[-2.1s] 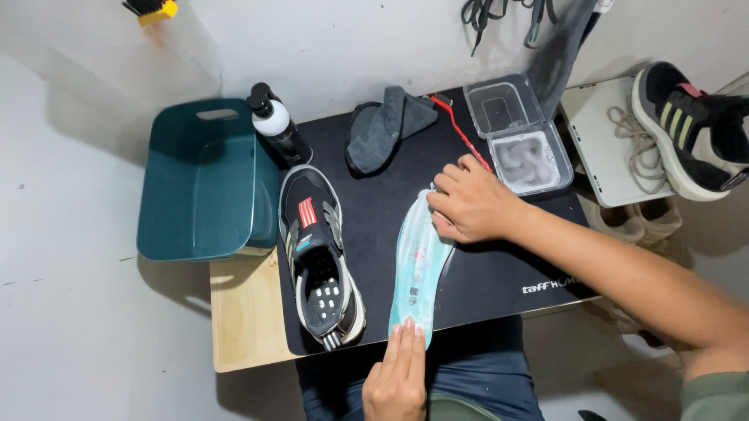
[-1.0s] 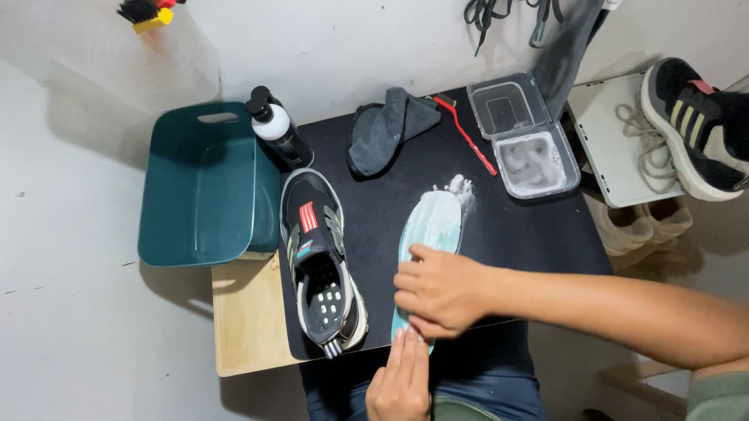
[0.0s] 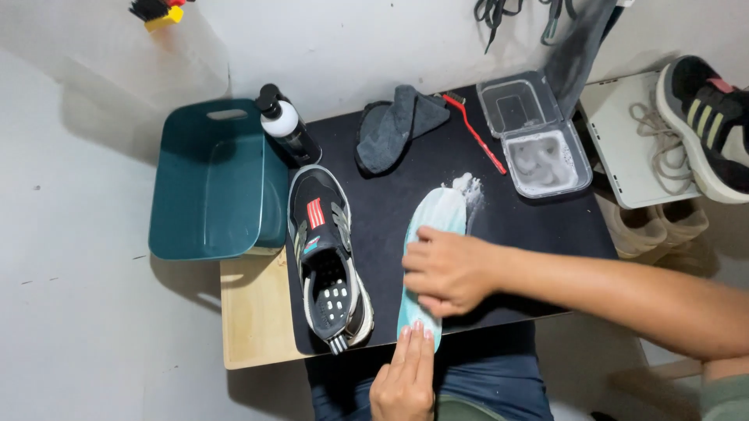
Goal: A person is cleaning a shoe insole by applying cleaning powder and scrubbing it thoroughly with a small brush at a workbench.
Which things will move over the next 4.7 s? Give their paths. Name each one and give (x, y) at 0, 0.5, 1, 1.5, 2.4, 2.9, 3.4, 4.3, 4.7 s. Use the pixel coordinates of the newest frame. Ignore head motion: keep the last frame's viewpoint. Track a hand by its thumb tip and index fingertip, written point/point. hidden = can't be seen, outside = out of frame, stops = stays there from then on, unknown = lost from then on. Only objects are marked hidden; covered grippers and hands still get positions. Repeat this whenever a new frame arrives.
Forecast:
turquoise shoe insole: (424, 267) (423, 272) (422, 267) (424, 271) (425, 271) (426, 270) (425, 270) (425, 268) (431, 247)
wooden scrubbing brush: (424, 275) (434, 245) (439, 217) (439, 212) (427, 213) (426, 197) (429, 198) (441, 239) (426, 296)
right hand: (418, 300)/(426, 286) (424, 265)/(434, 253) (432, 232)/(437, 221) (432, 220)/(440, 217) (419, 227)/(427, 217) (416, 209)/(426, 201) (420, 210)/(432, 203) (429, 254)/(440, 245) (422, 326)/(434, 310)

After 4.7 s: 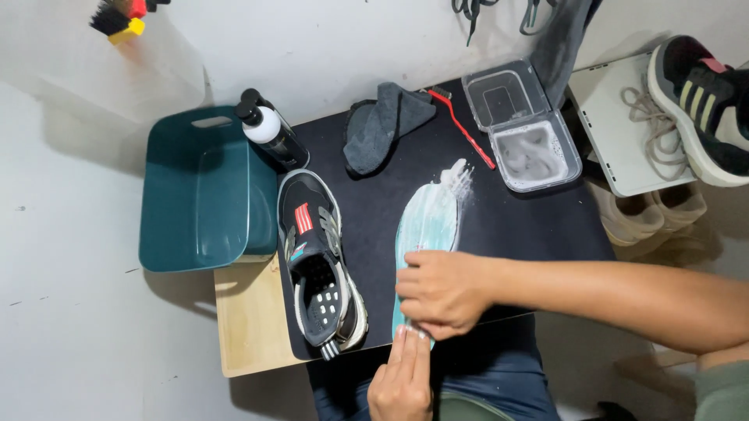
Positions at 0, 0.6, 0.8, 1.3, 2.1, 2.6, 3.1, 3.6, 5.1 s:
turquoise shoe insole: (424, 246) (418, 268) (417, 269) (417, 279) (420, 260) (404, 261) (401, 278) (402, 284) (392, 290)
wooden scrubbing brush: (418, 296) (414, 203) (404, 253) (405, 233) (494, 241) (520, 262) (529, 258) (528, 264) (439, 314)
left hand: (417, 353)/(422, 334) (408, 359)/(423, 333) (413, 359)/(422, 331) (413, 360)/(423, 334) (400, 355)/(415, 333) (393, 363)/(407, 344) (388, 388)/(384, 383) (385, 365)/(396, 372) (369, 375)/(391, 351)
right hand: (414, 326)/(426, 310) (404, 220)/(412, 210) (398, 278)/(403, 264) (395, 257)/(404, 243) (499, 219)/(501, 236) (522, 256)/(522, 250) (546, 247)/(527, 245) (545, 253)/(526, 251) (430, 323)/(439, 299)

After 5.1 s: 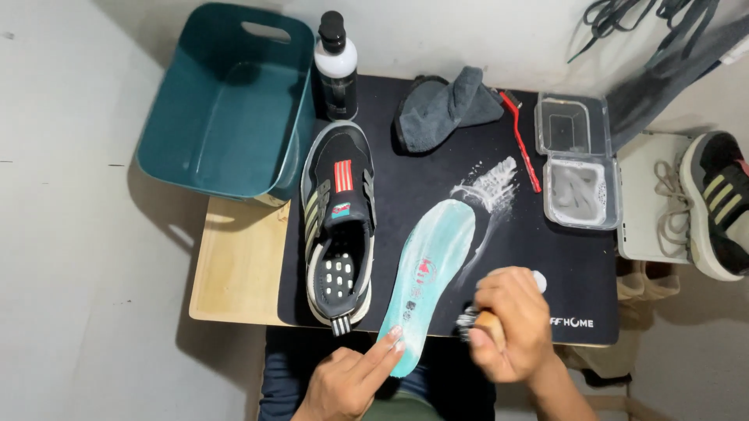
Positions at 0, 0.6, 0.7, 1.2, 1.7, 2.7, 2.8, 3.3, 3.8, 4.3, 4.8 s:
turquoise shoe insole: (425, 283) (416, 289) (432, 254) (433, 254) (435, 261) (442, 292) (443, 294) (445, 294) (445, 296) (454, 278) (446, 295)
wooden scrubbing brush: (481, 324) (418, 234) (392, 299) (405, 304) (419, 312) (633, 246) (619, 237) (600, 234) (604, 251) (431, 334) (432, 319)
left hand: (370, 363)/(398, 344) (362, 356)/(393, 346) (360, 362)/(395, 346) (366, 360)/(394, 349) (362, 370)/(399, 347) (372, 376)/(417, 352) (374, 380)/(419, 352) (374, 378)/(418, 352) (377, 377)/(417, 356) (399, 391)/(415, 367) (396, 393)/(408, 371)
right hand: (475, 332)/(477, 308) (397, 240)/(415, 227) (373, 321)/(388, 305) (389, 333)/(405, 314) (406, 341)/(418, 327) (586, 242)/(668, 201) (572, 232)/(655, 194) (568, 226)/(630, 206) (563, 238)/(626, 221) (417, 350)/(438, 332) (425, 343)/(433, 327)

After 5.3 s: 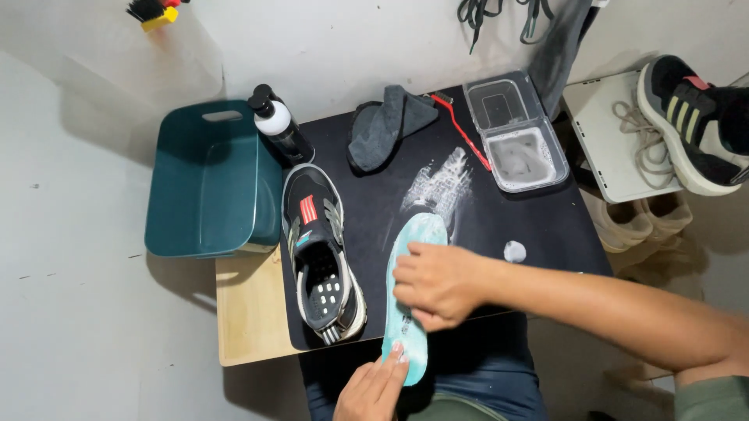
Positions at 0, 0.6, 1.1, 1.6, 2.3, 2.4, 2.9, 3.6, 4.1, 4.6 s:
turquoise shoe insole: (408, 292) (409, 296) (406, 296) (400, 295) (408, 291) (411, 292) (408, 291) (405, 290) (397, 306) (394, 303)
wooden scrubbing brush: (414, 289) (405, 224) (461, 198) (426, 192) (425, 146) (420, 140) (401, 142) (409, 142) stops
grey cleaning cloth: (385, 127) (385, 127) (385, 127) (385, 127) (385, 127) (385, 127) (385, 127) (341, 52) (460, 180) (438, 192)
left hand: (395, 374)/(404, 360) (399, 374)/(406, 363) (378, 385)/(393, 361) (392, 382)/(389, 361) (407, 373)/(394, 358) (402, 370)/(394, 357) (399, 362)/(392, 352) (408, 373)/(393, 357) (398, 393)/(384, 378) (378, 392)/(358, 356)
right hand: (413, 312)/(416, 297) (397, 241)/(403, 225) (464, 149)/(447, 180) (423, 179)/(426, 162) (423, 161)/(435, 132) (421, 159)/(428, 141) (414, 152)/(404, 118) (377, 34)/(366, 16) (468, 183)/(448, 168) (436, 219)/(423, 181)

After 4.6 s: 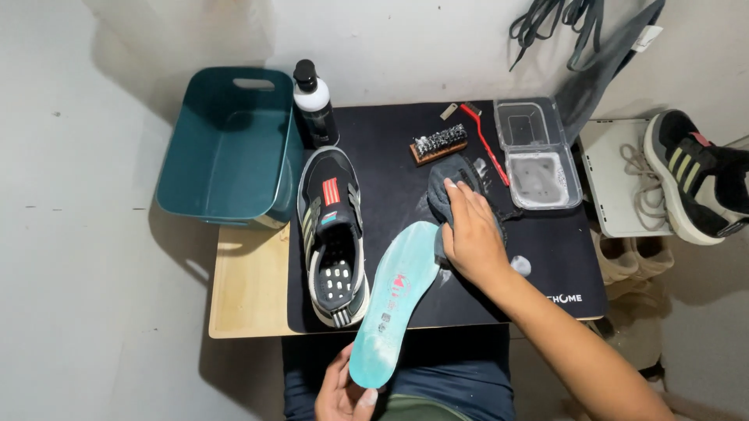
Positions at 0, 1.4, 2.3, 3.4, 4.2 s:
turquoise shoe insole: (397, 299) (412, 270) (409, 295) (404, 292) (411, 260)
grey cleaning cloth: (453, 199) (399, 303) (419, 225) (429, 270) (398, 311)
left hand: (371, 385)/(353, 347) (390, 355)/(393, 359) (395, 351)/(398, 360) (393, 348)/(399, 342) (400, 349)/(395, 327)
right hand: (452, 224)/(448, 184) (396, 342)/(386, 334) (410, 233)/(407, 217) (423, 290)/(422, 275) (408, 338)/(394, 326)

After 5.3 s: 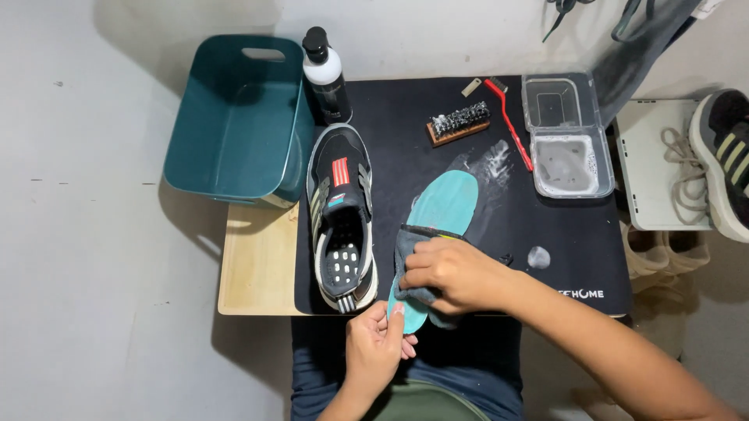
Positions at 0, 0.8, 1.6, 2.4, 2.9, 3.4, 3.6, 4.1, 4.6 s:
turquoise shoe insole: (435, 228) (424, 254) (422, 257) (427, 273) (424, 272) (423, 271) (423, 272) (421, 268) (433, 283)
wooden scrubbing brush: (458, 124) (458, 124) (458, 124) (458, 124) (458, 124) (440, 133) (445, 136) (483, 178) (522, 230)
grey cleaning cloth: (419, 264) (447, 181) (453, 181) (465, 202) (403, 143) (369, 121) stops
left hand: (400, 305)/(406, 329) (404, 306)/(402, 334) (400, 312)/(404, 338) (403, 333)/(401, 361) unknown
right hand: (430, 293)/(405, 288) (439, 186)/(432, 175) (455, 208)/(446, 185) (471, 197)/(473, 178) (400, 107)/(400, 106) (459, 151)/(436, 112) (476, 132)/(459, 120) (486, 196)/(493, 185) (567, 230)/(517, 212)

